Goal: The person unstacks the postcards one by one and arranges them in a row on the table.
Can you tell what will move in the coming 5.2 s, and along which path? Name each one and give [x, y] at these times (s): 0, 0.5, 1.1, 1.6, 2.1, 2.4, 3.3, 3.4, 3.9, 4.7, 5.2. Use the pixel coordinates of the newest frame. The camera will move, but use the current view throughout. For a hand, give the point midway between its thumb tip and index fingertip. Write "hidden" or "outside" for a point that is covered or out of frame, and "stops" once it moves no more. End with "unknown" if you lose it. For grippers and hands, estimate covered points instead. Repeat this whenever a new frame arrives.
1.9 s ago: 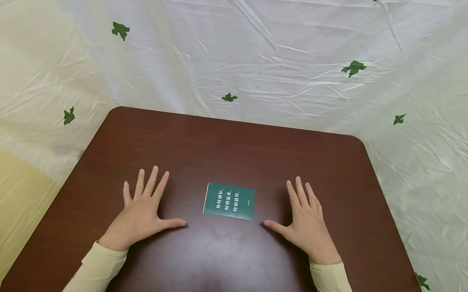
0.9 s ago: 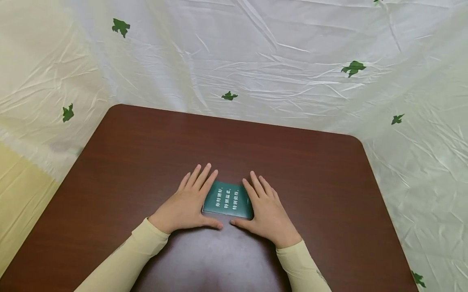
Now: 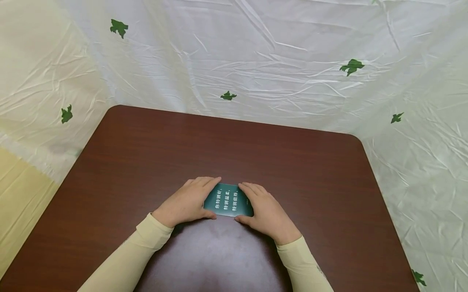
green postcard with three lines of text: [228, 200] [227, 201] [227, 198] [198, 175] [165, 157] [160, 157] stops
green postcard with two lines of text: hidden hidden hidden [209, 202] [209, 202] [209, 202] [209, 202] [209, 202] [209, 202] [228, 199] [227, 198]
left hand: [227, 196] [228, 196] [227, 194] [199, 171] [166, 153] [161, 153] [159, 153] [160, 153] [193, 156] [226, 197] [226, 194]
right hand: [244, 200] [243, 200] [242, 197] [214, 174] [183, 157] [178, 157] [175, 155] [175, 155] [213, 160] [244, 199] [243, 199]

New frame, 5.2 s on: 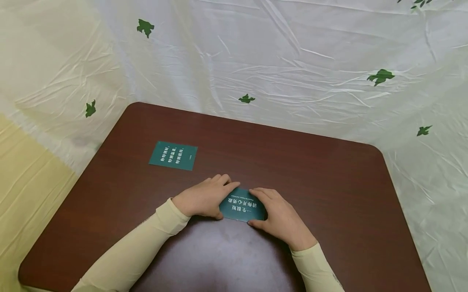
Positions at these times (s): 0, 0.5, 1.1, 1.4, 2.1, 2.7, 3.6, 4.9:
green postcard with two lines of text: [243, 205] [240, 202] [231, 182] [219, 164] [213, 159] stops
left hand: [239, 198] [237, 196] [229, 176] [220, 161] [215, 158] [213, 158] [239, 197] [239, 196]
right hand: [256, 205] [254, 202] [246, 183] [237, 167] [232, 162] [230, 163] [256, 206] [257, 203]

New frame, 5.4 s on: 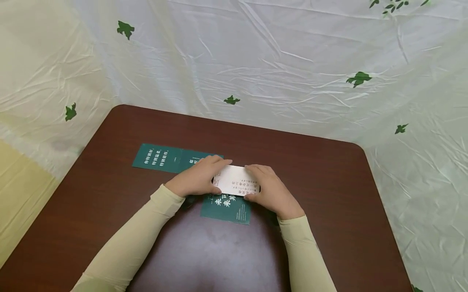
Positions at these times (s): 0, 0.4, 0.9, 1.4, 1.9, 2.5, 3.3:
white postcard with red text: [236, 180] [244, 171] stops
left hand: [235, 175] [242, 167] [242, 167] stops
right hand: [253, 181] [259, 172] stops

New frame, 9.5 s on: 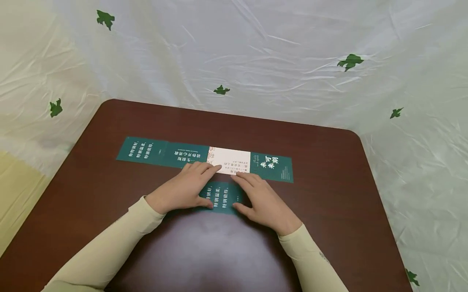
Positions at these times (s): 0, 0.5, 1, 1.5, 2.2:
green postcard with three lines of text: [220, 197] [219, 197] [219, 198] [221, 200] [267, 185]
left hand: [227, 185] [217, 194] [218, 196] [221, 197] [266, 182]
right hand: [241, 189] [233, 197] [233, 198] [234, 199] [280, 186]

